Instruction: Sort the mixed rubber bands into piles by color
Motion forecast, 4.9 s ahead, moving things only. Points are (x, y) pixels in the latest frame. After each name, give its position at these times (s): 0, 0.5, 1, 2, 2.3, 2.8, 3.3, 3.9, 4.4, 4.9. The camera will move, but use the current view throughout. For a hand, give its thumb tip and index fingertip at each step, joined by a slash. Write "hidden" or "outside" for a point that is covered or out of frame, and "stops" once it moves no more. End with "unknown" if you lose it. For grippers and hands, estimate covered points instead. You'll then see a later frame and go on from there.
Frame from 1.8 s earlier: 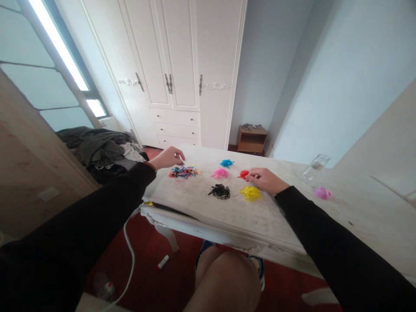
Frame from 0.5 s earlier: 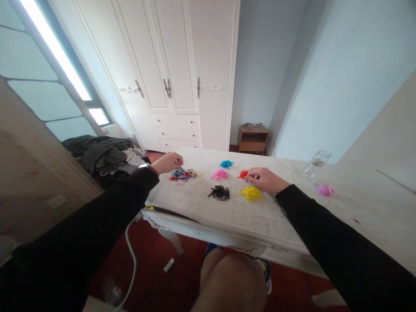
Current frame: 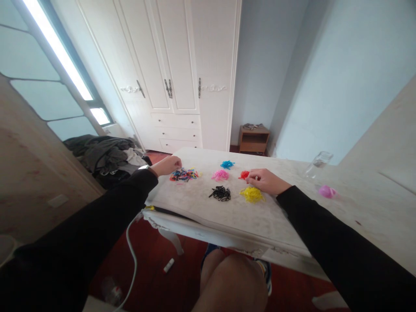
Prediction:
blue rubber band: hidden hidden hidden (249, 162) (248, 166) (250, 164) (250, 164) (232, 154) (228, 161) hidden
left hand: (180, 167)/(180, 169) (191, 167)/(192, 169) (191, 167)/(192, 169) (252, 161)/(250, 160) (251, 164)/(249, 164) (248, 166)/(249, 165) (246, 164)/(245, 165) (233, 154)/(233, 156) (226, 161)/(228, 163) (235, 160)/(235, 157)
right hand: (246, 180)/(248, 186) (247, 179)/(249, 186) (246, 179)/(248, 186) (249, 167)/(251, 168) (250, 165)/(251, 170) (251, 166)/(252, 170) (252, 165)/(253, 169) (257, 160)/(257, 164) (257, 162)/(256, 166) (255, 164)/(255, 168)

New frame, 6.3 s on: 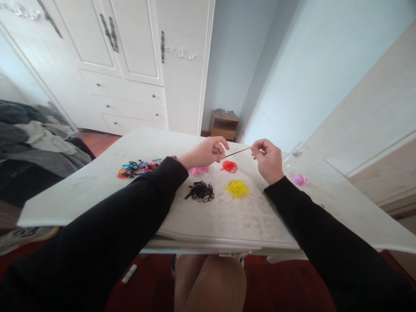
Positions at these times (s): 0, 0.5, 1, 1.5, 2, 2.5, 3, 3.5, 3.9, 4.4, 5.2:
black rubber band: (238, 152) (227, 172) (207, 188) hidden hidden hidden hidden hidden hidden hidden hidden
yellow rubber band: hidden hidden hidden hidden (231, 166) (232, 164) (237, 157) (235, 178) hidden hidden hidden
left hand: (224, 159)/(227, 151) (224, 175)/(229, 165) (208, 188)/(214, 185) (228, 184)/(226, 168) (232, 178)/(228, 173) (232, 172)/(228, 172) (229, 170)/(226, 170) (230, 167)/(228, 167) (229, 166)/(229, 167) (228, 165)/(228, 166) (152, 157)/(152, 156)
right hand: (251, 146)/(253, 149) (242, 151)/(243, 150) (239, 154)/(240, 156) (227, 174)/(232, 175) (230, 163)/(235, 166) (232, 162)/(237, 164) (244, 149)/(249, 153) (233, 172)/(239, 173) (233, 174)/(238, 176) (235, 172)/(239, 177) (235, 165)/(238, 175)

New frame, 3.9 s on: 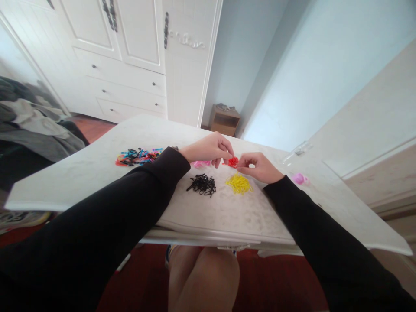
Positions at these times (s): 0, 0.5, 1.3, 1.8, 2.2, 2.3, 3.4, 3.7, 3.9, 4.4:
blue rubber band: hidden hidden hidden hidden hidden (158, 146) (227, 143) (241, 145) (234, 140) hidden
pink rubber band: hidden hidden hidden hidden (154, 146) (160, 147) (226, 146) (239, 146) (233, 142) (238, 148)
left hand: (233, 161)/(233, 161) (232, 160)/(231, 161) (153, 146)/(153, 145) (153, 153)/(153, 152) (152, 147)/(152, 147) (156, 148)/(155, 147) (226, 147)/(226, 147) (240, 149)/(240, 147) (235, 146)/(235, 142) (233, 149)/(235, 151)
right hand: (236, 169)/(240, 171) (237, 168)/(241, 172) (238, 160)/(240, 171) (237, 160)/(241, 171) (237, 161)/(237, 171) (237, 161)/(238, 171) (238, 157)/(236, 156) (242, 151)/(239, 152) stops

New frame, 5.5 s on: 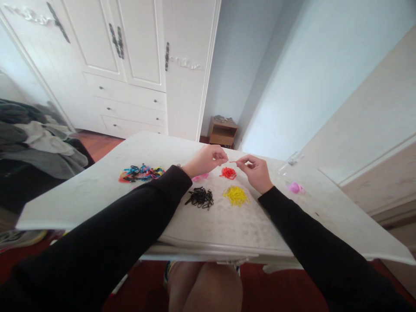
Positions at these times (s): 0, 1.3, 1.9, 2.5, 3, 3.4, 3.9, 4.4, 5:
blue rubber band: (232, 161) (232, 164) (233, 165) (234, 161) (234, 162) (236, 151) (206, 151) (207, 156) hidden
left hand: (225, 160)/(225, 162) (229, 166)/(232, 164) (230, 166)/(230, 168) (226, 160)/(229, 159) (230, 164)/(230, 167) (218, 154)/(219, 157) (202, 149)/(203, 152) (205, 153)/(208, 154) (229, 169)/(226, 164)
right hand: (238, 161)/(239, 164) (234, 165)/(234, 165) (234, 166)/(235, 167) (238, 162)/(240, 165) (237, 163)/(239, 166) (249, 156)/(252, 157) (248, 156)/(247, 157) (245, 158)/(245, 160) (233, 168)/(232, 163)

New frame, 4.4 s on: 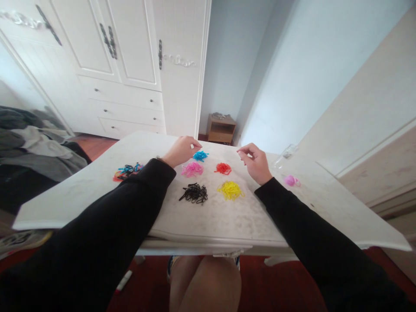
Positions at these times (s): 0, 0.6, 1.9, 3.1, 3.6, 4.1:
pink rubber band: hidden (223, 162) (227, 159) (233, 150) (227, 158) (232, 153)
left hand: (199, 149)/(202, 151) (223, 164)/(219, 159) (223, 161)/(224, 165) (212, 156)/(216, 160) (221, 158)/(222, 162) (216, 157)/(218, 160)
right hand: (238, 152)/(238, 154) (227, 163)/(226, 158) (229, 159)/(232, 163) (247, 148)/(249, 151) (229, 157)/(232, 160) (242, 151)/(244, 153)

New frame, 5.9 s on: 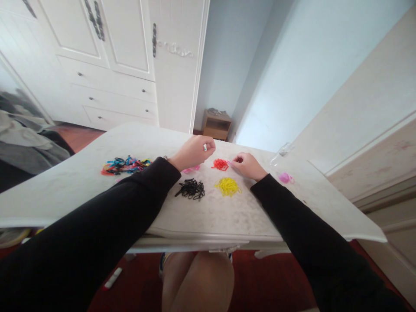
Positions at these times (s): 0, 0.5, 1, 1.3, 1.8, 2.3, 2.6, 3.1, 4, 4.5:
pink rubber band: (229, 162) (224, 159) (192, 157) (194, 151) (196, 159) (198, 161) (198, 161) hidden hidden hidden
left hand: (212, 150)/(213, 154) (220, 157)/(221, 160) (189, 154)/(192, 157) (192, 151)/(194, 154) (193, 155)/(197, 158) (195, 157)/(198, 161) (195, 157)/(199, 161) (179, 135)/(182, 134) (142, 165)/(141, 166) (150, 166)/(152, 166)
right hand: (232, 163)/(234, 165) (225, 159)/(227, 160) (229, 155)/(228, 154) (229, 155)/(228, 154) (228, 156)/(226, 156) (226, 156)/(226, 158) (226, 156)/(226, 159) (228, 157)/(228, 160) (227, 159)/(228, 163) (228, 159)/(228, 163)

